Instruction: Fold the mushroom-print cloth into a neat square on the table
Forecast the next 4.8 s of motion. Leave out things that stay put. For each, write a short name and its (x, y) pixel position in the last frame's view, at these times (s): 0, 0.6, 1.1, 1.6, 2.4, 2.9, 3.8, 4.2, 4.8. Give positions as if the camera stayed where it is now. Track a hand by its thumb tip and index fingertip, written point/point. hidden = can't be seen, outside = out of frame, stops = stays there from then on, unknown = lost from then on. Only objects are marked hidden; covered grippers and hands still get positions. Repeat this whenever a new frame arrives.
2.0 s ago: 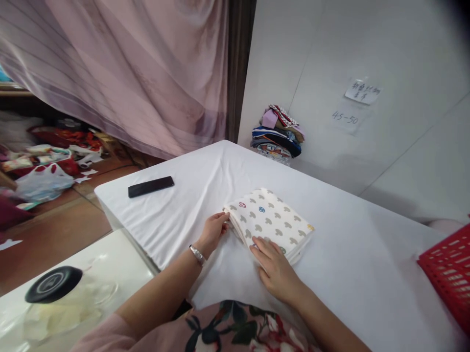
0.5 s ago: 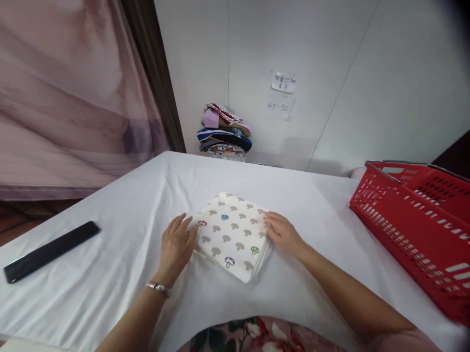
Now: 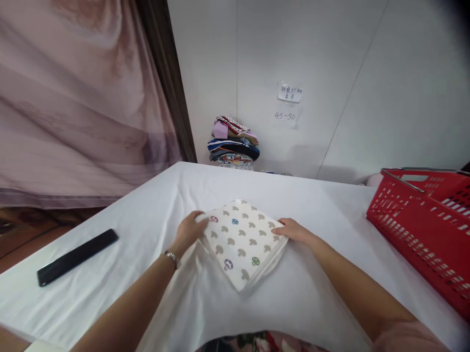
white mushroom-print cloth: (242, 242) (248, 223) (247, 222) (248, 222) (248, 223) stops
left hand: (208, 218)/(205, 213) (230, 222)/(230, 215) (243, 250)/(246, 242) (247, 247)/(249, 243) (248, 250)/(249, 248) (248, 249)/(250, 246) (249, 253)/(250, 254) (221, 232)/(220, 235) (227, 238)/(219, 248)
right hand: (273, 231)/(273, 227) (280, 232)/(277, 228) (281, 241)/(275, 232) (277, 241)/(270, 238) (279, 245)/(272, 242) (278, 243)/(270, 240) (276, 249)/(268, 247) stops

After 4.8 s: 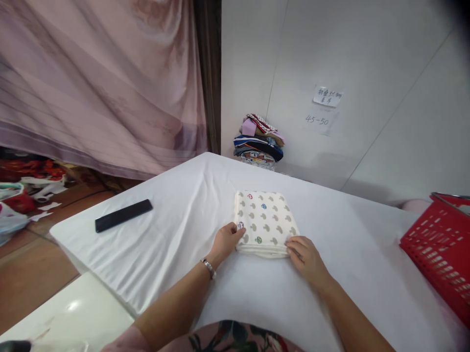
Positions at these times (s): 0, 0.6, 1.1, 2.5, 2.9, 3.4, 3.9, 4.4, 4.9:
white mushroom-print cloth: (265, 222) (265, 222) (266, 223) (278, 223) stops
left hand: (244, 229)/(235, 236) (243, 228)/(236, 231) (246, 231)/(238, 223) (240, 206)/(240, 198) (238, 205)/(242, 201) (238, 202)/(241, 199) (238, 204)/(241, 199) (239, 201)/(243, 201) (237, 202)/(242, 202)
right hand: (291, 249)/(285, 247) (291, 248)/(286, 248) (296, 235)/(298, 222) (268, 259)/(257, 244) (274, 260)/(257, 245) (269, 258)/(257, 245) stops

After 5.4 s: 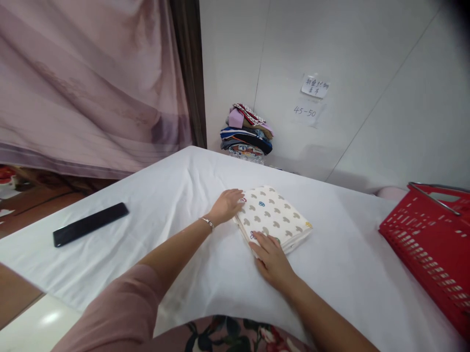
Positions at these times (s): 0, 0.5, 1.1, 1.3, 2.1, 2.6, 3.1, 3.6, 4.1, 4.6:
left hand: (240, 204)/(244, 197) (253, 221)/(256, 211) (252, 222)/(257, 214) (252, 223)/(257, 214) (236, 205)/(227, 194) (240, 192)/(236, 182) (245, 229)/(250, 225) (258, 242)/(260, 239) stops
right hand: (262, 258)/(249, 245) (261, 259)/(248, 245) (280, 230)/(279, 219) (281, 231)/(280, 221) (301, 224)/(301, 216) (291, 236)/(294, 219) (297, 230)/(294, 219) (284, 244)/(277, 242) (287, 243)/(281, 248) (287, 243)/(282, 247)

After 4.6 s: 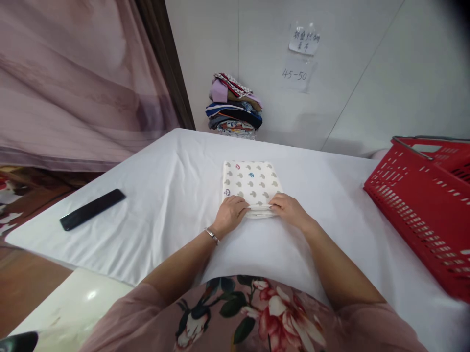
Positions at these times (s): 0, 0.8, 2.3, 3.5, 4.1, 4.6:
left hand: (248, 208)/(249, 208) (249, 209)/(249, 208) (250, 213)/(248, 217) (244, 204)/(244, 193) (244, 206)/(244, 193) (249, 212)/(248, 198)
right hand: (273, 206)/(269, 209) (276, 208)/(269, 211) (276, 213)/(270, 215) (261, 195)/(257, 197) (262, 179)/(265, 172) (275, 189)/(279, 176)

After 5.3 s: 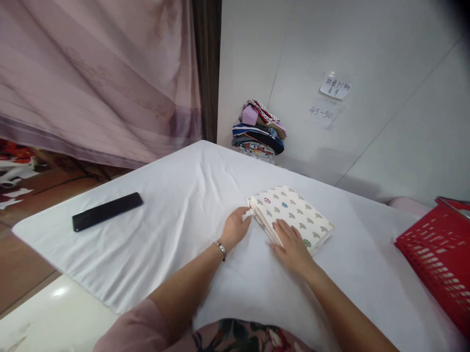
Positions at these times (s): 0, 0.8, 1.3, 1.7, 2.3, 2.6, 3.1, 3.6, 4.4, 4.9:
left hand: (249, 217)/(250, 208) (248, 202)/(251, 198) (248, 202)/(251, 196) (248, 202)/(252, 195) (245, 201)/(251, 198) (245, 201)/(250, 197) (246, 203)/(255, 197) (246, 204)/(254, 197) (269, 216)/(275, 212) (268, 216)/(274, 212)
right hand: (274, 243)/(271, 224) (286, 249)/(273, 228) (282, 245)/(276, 228) (285, 243)/(277, 230) (285, 244)/(277, 230) (285, 245)/(276, 230) (284, 247)/(275, 231) (285, 247)/(274, 230) (284, 249)/(273, 231) (294, 266)/(278, 245)

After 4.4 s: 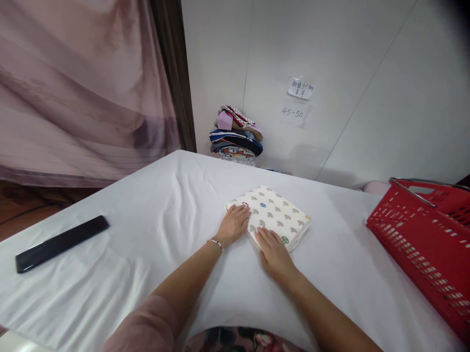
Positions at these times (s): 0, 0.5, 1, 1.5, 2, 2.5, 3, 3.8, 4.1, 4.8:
white mushroom-print cloth: (270, 216) (270, 217) (269, 218) (266, 219) (267, 219) (266, 221) (253, 219) stops
left hand: (248, 219)/(254, 214) (247, 220)/(253, 215) (247, 219)/(252, 215) (247, 219)/(252, 215) (247, 219)/(252, 216) (238, 205)/(233, 199) (228, 194)/(225, 186) (245, 246)/(249, 236) stops
right hand: (265, 251)/(254, 234) (276, 266)/(259, 248) (260, 265)/(253, 246) (264, 227)/(262, 213) (272, 227)/(272, 217) (295, 216)/(298, 209) (282, 232)/(283, 218) (286, 244)/(278, 230) (289, 243)/(279, 230) (291, 238)/(282, 232)

